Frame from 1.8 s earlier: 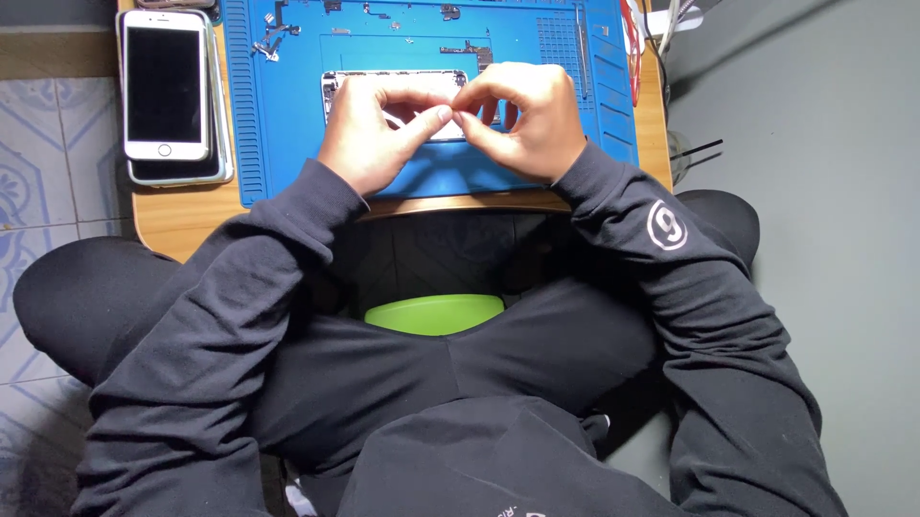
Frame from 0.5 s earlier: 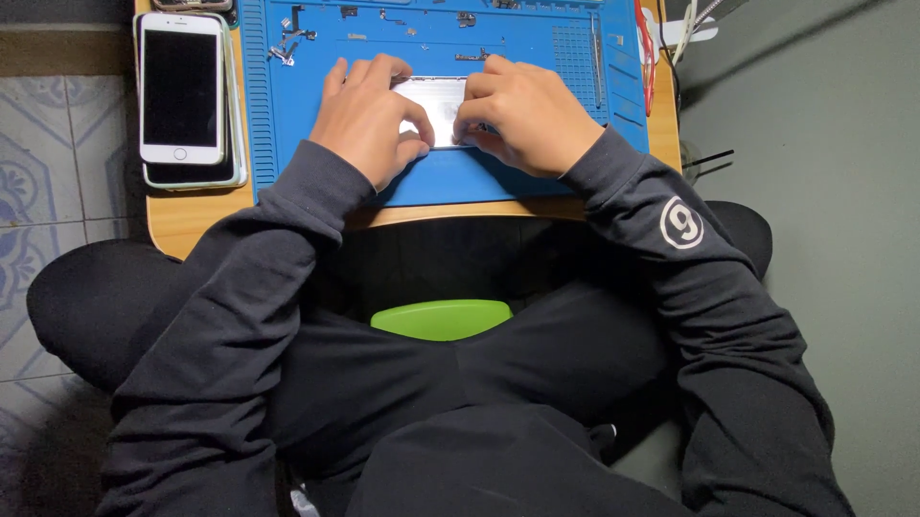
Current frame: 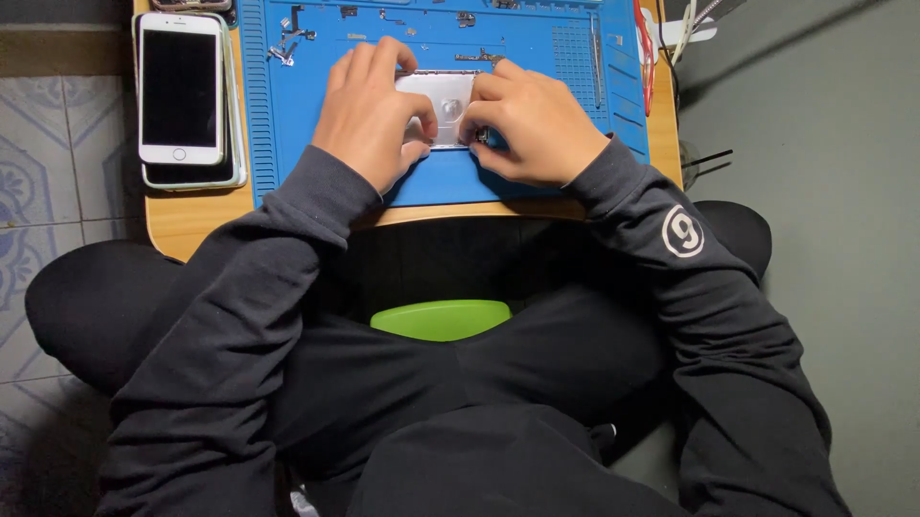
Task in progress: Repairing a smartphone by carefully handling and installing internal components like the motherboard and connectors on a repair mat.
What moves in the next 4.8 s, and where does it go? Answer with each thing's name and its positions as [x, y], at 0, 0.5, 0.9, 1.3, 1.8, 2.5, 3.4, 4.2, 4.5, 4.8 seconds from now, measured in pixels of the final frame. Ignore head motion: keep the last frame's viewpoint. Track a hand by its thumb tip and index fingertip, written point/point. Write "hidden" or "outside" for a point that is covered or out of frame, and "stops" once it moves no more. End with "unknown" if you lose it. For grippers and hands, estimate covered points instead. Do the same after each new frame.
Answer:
left hand: [428, 144]/[423, 134] [423, 139]/[424, 124] [422, 136]/[426, 120] [422, 137]/[427, 121] [418, 132]/[427, 97] [444, 148]/[442, 62] [441, 142]/[430, 94] [433, 143]/[424, 108] [397, 111]/[391, 62] [259, 51]/[253, 38]

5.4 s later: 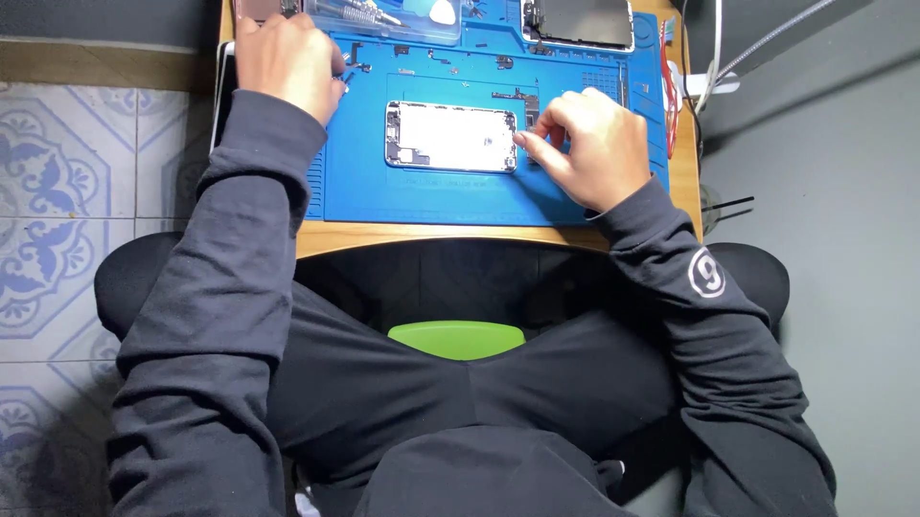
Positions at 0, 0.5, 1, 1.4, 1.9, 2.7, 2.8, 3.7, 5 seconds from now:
black branched flex cable: [354, 63] [354, 63] [354, 63] [352, 62] [353, 61] [360, 60] [359, 58] [495, 138] [507, 141]
small black L-shaped component: [344, 85] [343, 104] stops
left hand: [342, 79]/[338, 62] [339, 97]/[336, 97] [345, 83]/[336, 78] [341, 60]/[332, 67] [337, 34]/[324, 42] [340, 54]/[336, 66] [337, 44]/[332, 64] [473, 142]/[467, 144] [489, 169]/[492, 151]
right hand: [520, 133]/[545, 142] [519, 140]/[540, 142] [519, 142]/[539, 143] [518, 145]/[540, 146] [514, 148]/[537, 148] [515, 150]/[538, 147] [514, 149]/[538, 146] [533, 131]/[547, 133] [520, 151]/[519, 146]

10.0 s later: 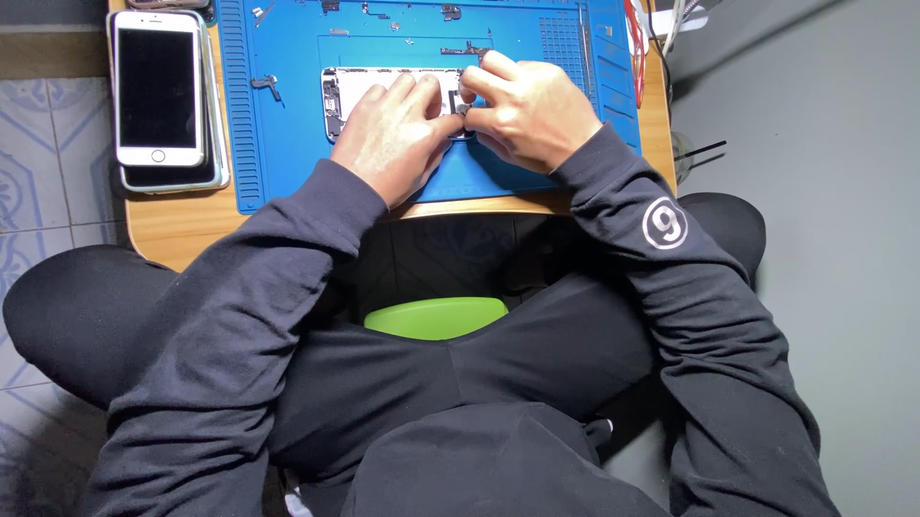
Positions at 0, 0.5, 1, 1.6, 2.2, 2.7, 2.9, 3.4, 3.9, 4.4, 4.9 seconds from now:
left hand: [448, 132]/[449, 124] [445, 134]/[461, 118] [434, 132]/[435, 135] [435, 132]/[431, 132] [436, 130]/[444, 116] [439, 128]/[437, 123] [440, 126]/[435, 125] stops
right hand: [468, 122]/[484, 123] [478, 120]/[480, 119] [486, 121]/[481, 120] [484, 123]/[485, 115] [486, 124]/[484, 116] [487, 123]/[484, 116] [485, 123]/[483, 115] [478, 118]/[479, 113] [466, 126]/[466, 121] [458, 133]/[456, 133] [455, 135]/[462, 128]

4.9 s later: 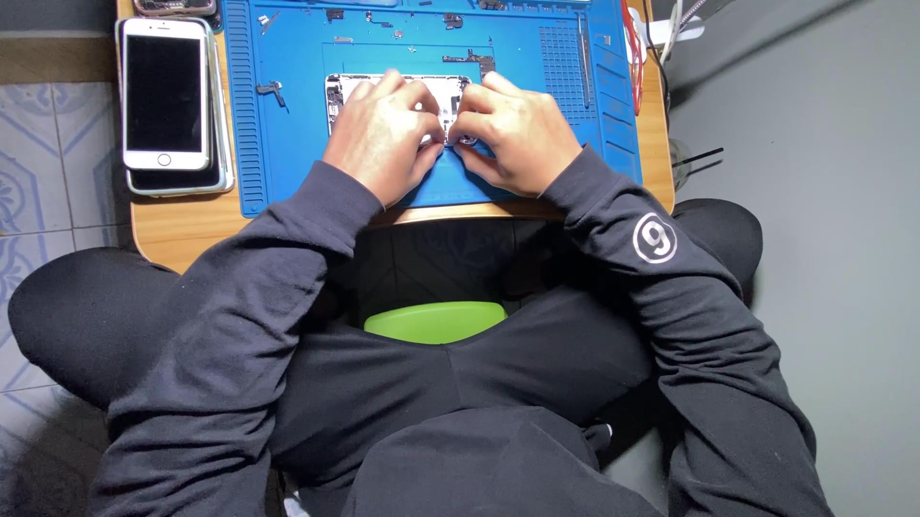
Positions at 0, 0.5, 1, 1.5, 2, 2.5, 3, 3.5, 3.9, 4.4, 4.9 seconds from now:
open silver phone housing: [398, 111] [400, 110] [402, 108] [402, 110] [395, 94] stops
metal tweezers: [585, 65] [585, 65] [585, 65] [585, 65] [585, 65] [585, 65] [588, 54] [589, 46] [586, 43] [573, 43] [610, 13]
left hand: [442, 141]/[433, 134] [438, 141]/[437, 140] [433, 134]/[435, 137] [431, 132]/[438, 142] [431, 117]/[430, 117] [431, 93]/[424, 116] [431, 89]/[415, 113] [431, 101]/[421, 115] [433, 96]/[421, 110] stops
right hand: [457, 140]/[464, 134] [462, 141]/[461, 143] [471, 153]/[474, 154] [476, 89]/[474, 76] [475, 79]/[470, 71] [477, 80]/[470, 61] [516, 51]/[514, 38] [577, 49]/[588, 32] [590, 50]/[581, 38] [594, 29]/[593, 18] [603, 20]/[604, 14]

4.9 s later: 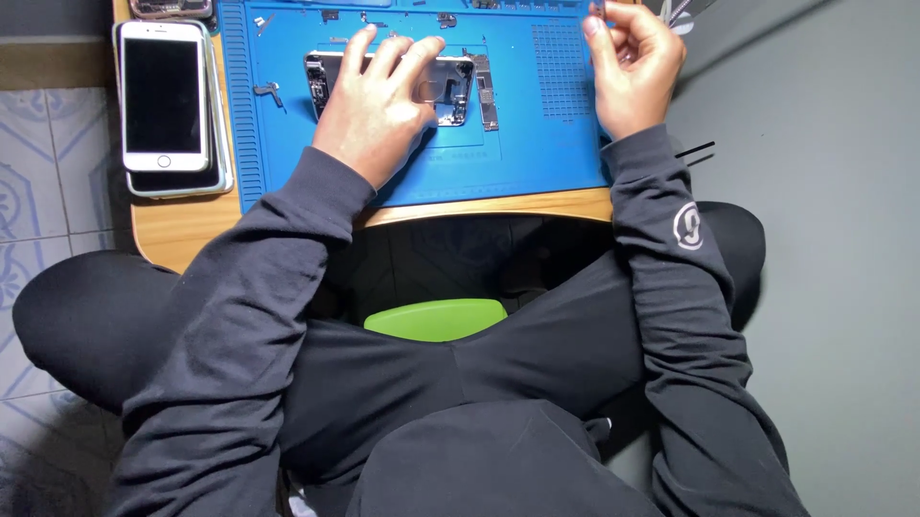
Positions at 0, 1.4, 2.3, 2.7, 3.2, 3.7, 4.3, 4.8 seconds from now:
metal tweezers: [598, 10] [599, 32] [559, 72] [563, 63] [568, 63] [555, 101] [496, 128] [492, 129]
right hand: [592, 18]/[592, 12] [576, 29]/[571, 37] [537, 69]/[538, 68] [542, 60]/[540, 67] [546, 58]/[541, 68] [527, 93]/[525, 90] [472, 128]/[473, 125] [468, 130]/[470, 126]

